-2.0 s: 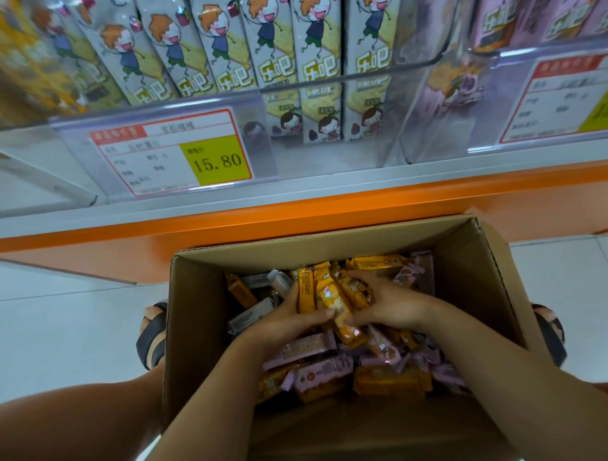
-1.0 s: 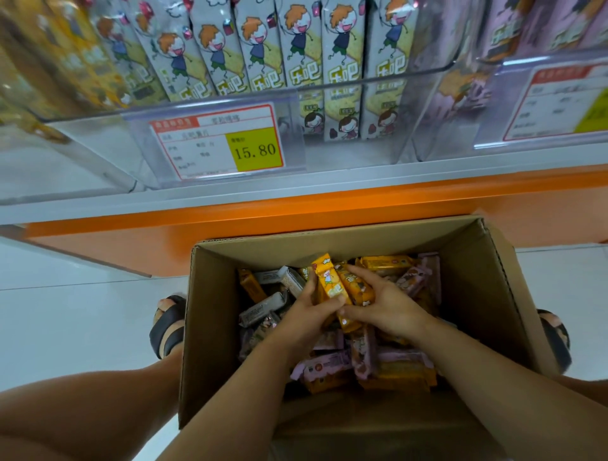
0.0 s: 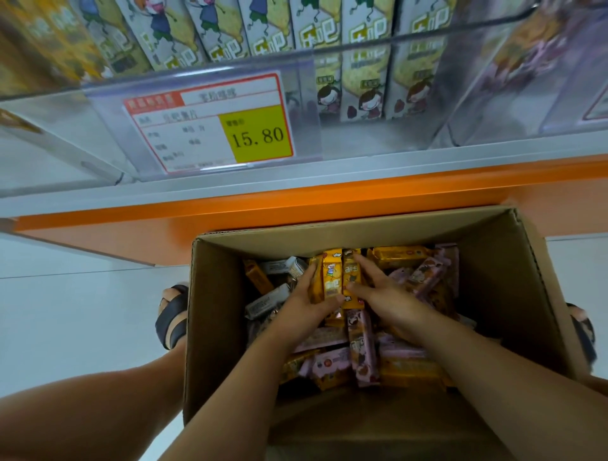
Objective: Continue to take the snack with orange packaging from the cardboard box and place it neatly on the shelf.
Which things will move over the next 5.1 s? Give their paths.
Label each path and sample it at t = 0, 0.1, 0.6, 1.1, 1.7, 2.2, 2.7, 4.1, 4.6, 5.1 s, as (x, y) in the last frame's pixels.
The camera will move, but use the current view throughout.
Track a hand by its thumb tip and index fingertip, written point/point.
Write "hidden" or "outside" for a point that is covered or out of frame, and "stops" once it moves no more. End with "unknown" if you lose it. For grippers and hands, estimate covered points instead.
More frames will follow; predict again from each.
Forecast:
bunch of orange snack packets: (337, 279) (337, 280) (340, 279) (355, 308) hidden hidden hidden hidden outside outside
left hand: (344, 295)/(316, 260) (344, 295)/(316, 259) (348, 289)/(319, 254) (364, 308)/(324, 249) unknown
right hand: (341, 280)/(350, 248) (343, 282)/(350, 250) (344, 279)/(353, 248) (357, 290)/(365, 238) unknown

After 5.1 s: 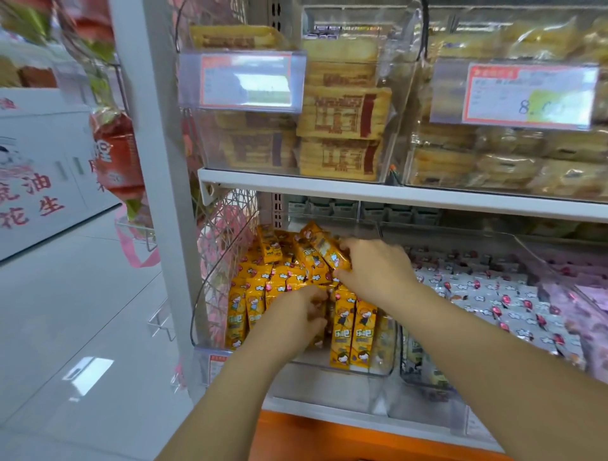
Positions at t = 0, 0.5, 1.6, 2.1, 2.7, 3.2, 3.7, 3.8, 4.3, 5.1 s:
orange snack packet: (269, 244) (269, 244) (269, 244) (269, 244) (268, 246) (285, 236) (321, 254) (334, 285) (346, 333) (344, 335)
orange snack packet: (306, 255) (306, 255) (306, 255) (306, 255) (313, 232) (342, 255) (370, 280) (377, 305) (367, 339) (366, 339)
orange snack packet: (326, 247) (341, 234) (329, 241) (329, 241) (329, 241) (329, 241) (329, 241) (329, 241) (329, 241) (309, 236)
left hand: (323, 314)/(330, 292) (298, 292)/(306, 270) (307, 298)/(314, 279) (307, 314)/(314, 277) (282, 261)/(273, 233) (279, 252)/(278, 249) (331, 280)/(319, 240) (340, 316)/(336, 278) (346, 343)/(333, 309) (292, 248)/(282, 235)
right hand: (332, 262)/(339, 246) (351, 246)/(356, 225) (328, 306)/(325, 278) (332, 309)/(325, 284) (323, 252)/(310, 238) (364, 257)/(350, 260) (382, 264)/(382, 265) (374, 278)/(373, 249) (353, 302)/(353, 297) (326, 253)/(329, 227)

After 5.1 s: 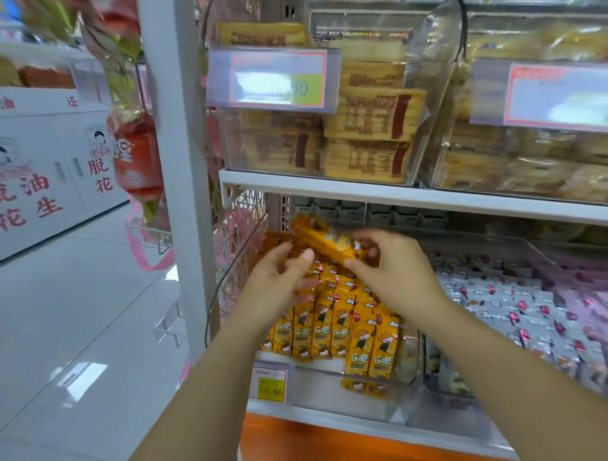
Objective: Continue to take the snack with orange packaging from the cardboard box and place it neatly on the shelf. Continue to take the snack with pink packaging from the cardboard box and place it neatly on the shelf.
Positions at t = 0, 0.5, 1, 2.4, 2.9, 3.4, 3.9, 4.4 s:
orange snack packet: (326, 240) (334, 339) (349, 342) hidden hidden hidden hidden hidden
left hand: (310, 252)/(297, 239) (341, 331)/(342, 305) (353, 311)/(361, 285) outside outside outside outside outside
right hand: (344, 257)/(346, 230) (368, 326)/(365, 297) (400, 343)/(389, 327) outside outside outside outside outside

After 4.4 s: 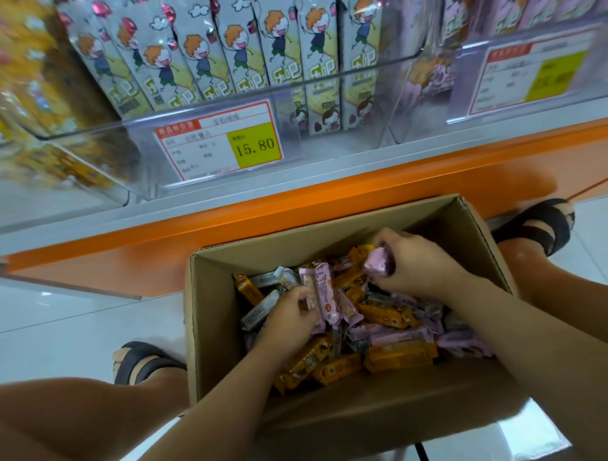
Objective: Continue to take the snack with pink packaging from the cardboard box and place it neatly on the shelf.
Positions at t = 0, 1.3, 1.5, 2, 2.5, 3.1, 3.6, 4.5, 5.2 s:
bunch of pink snack packets: (320, 295) (315, 299) (315, 299) (319, 303) (303, 307) (310, 297) (312, 296) (328, 310) hidden
left hand: (317, 302)/(314, 283) (302, 343)/(292, 314) (309, 349)/(302, 320) (305, 375)/(297, 321) (282, 331)/(279, 279) (298, 304)/(283, 275) (314, 300)/(291, 278) (339, 316)/(321, 271) unknown
right hand: (369, 277)/(373, 250) (328, 294)/(334, 256) (337, 323)/(335, 264) (334, 327)/(333, 270) (327, 308)/(343, 269) (315, 318)/(327, 271) (309, 294)/(324, 274) (331, 295)/(345, 264) unknown

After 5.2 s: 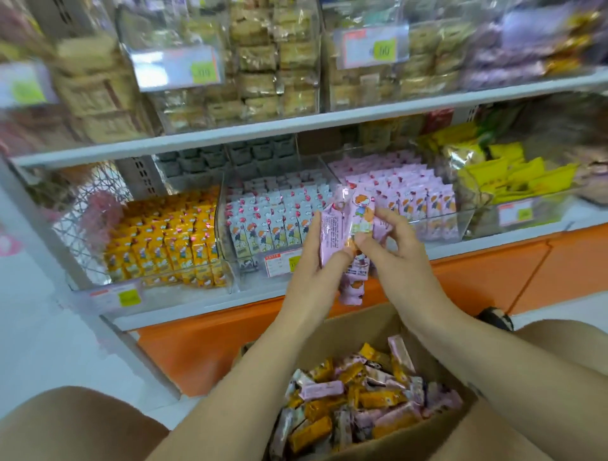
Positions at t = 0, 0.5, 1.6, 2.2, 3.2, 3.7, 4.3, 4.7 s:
bunch of pink snack packets: (351, 238) (399, 144) (458, 123) stops
pink snack packet: hidden hidden (406, 155) (393, 164) (367, 212) stops
pink snack packet: hidden hidden (437, 175) (429, 164) (383, 209) (388, 206) stops
left hand: (350, 245)/(323, 207) (402, 153)/(372, 143) (399, 165)/(385, 142) (398, 171)/(386, 161) (364, 209)/(357, 199) (368, 213)/(358, 200) (368, 182)/(367, 174) (358, 182)/(358, 183)
right hand: (358, 228)/(371, 203) (404, 146)/(410, 135) (424, 181)/(424, 156) (408, 166)/(418, 137) (379, 212)/(369, 190) (402, 182)/(401, 167) (413, 174)/(412, 164) (413, 166)/(407, 149)

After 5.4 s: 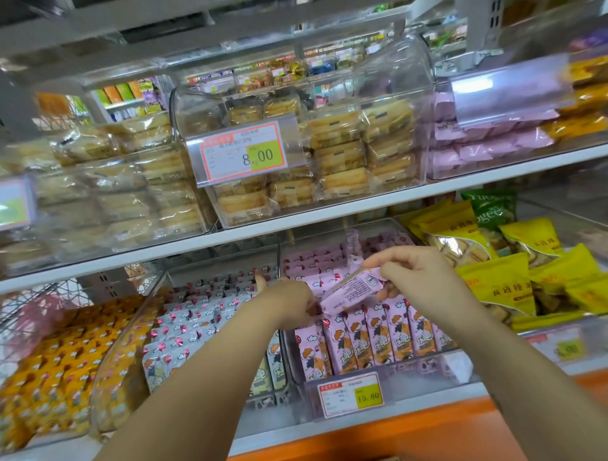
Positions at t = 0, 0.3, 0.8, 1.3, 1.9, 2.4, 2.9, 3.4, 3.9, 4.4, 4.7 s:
pink snack packet: (351, 291) (335, 302) (348, 271) (320, 273) (328, 280) (314, 275) (320, 286) (314, 304) stops
left hand: (313, 313)/(299, 318) (292, 296)/(298, 299) (287, 293)/(303, 296) (286, 295)/(293, 300) (284, 301)/(297, 300) (281, 298)/(296, 300) (281, 296)/(296, 299) (278, 300)/(293, 297) (309, 346)/(300, 322) (314, 349)/(307, 325) (323, 340)/(320, 317)
right hand: (381, 265)/(361, 264) (350, 270)/(339, 270) (349, 247)/(355, 246) (323, 249)/(337, 254) (330, 258)/(349, 263) (314, 258)/(309, 239) (320, 278)/(321, 265) (315, 302)/(308, 291) (332, 349)/(331, 303) (347, 325)/(344, 301) (392, 337)/(387, 341)

